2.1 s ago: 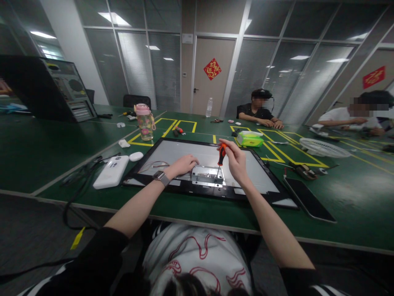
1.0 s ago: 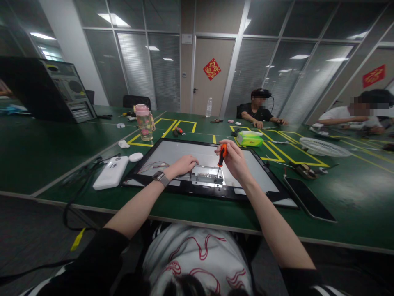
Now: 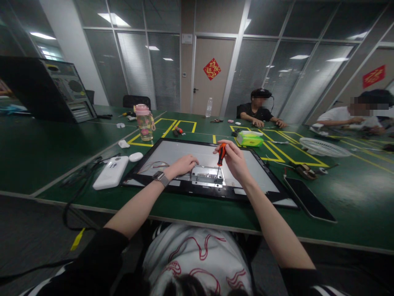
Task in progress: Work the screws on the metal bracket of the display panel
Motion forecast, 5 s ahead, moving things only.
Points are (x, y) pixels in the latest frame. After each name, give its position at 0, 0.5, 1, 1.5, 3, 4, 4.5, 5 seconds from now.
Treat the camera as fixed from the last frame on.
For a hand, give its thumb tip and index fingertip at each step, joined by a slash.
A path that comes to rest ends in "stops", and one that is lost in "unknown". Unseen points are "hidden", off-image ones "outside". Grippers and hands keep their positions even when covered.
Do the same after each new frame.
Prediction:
orange and black screwdriver: (220, 161) (221, 161) (218, 162) (213, 160) (209, 163) stops
right hand: (226, 145)/(219, 143) (226, 146)/(220, 143) (218, 154)/(216, 145) (219, 150)/(220, 142) (211, 154)/(211, 149) stops

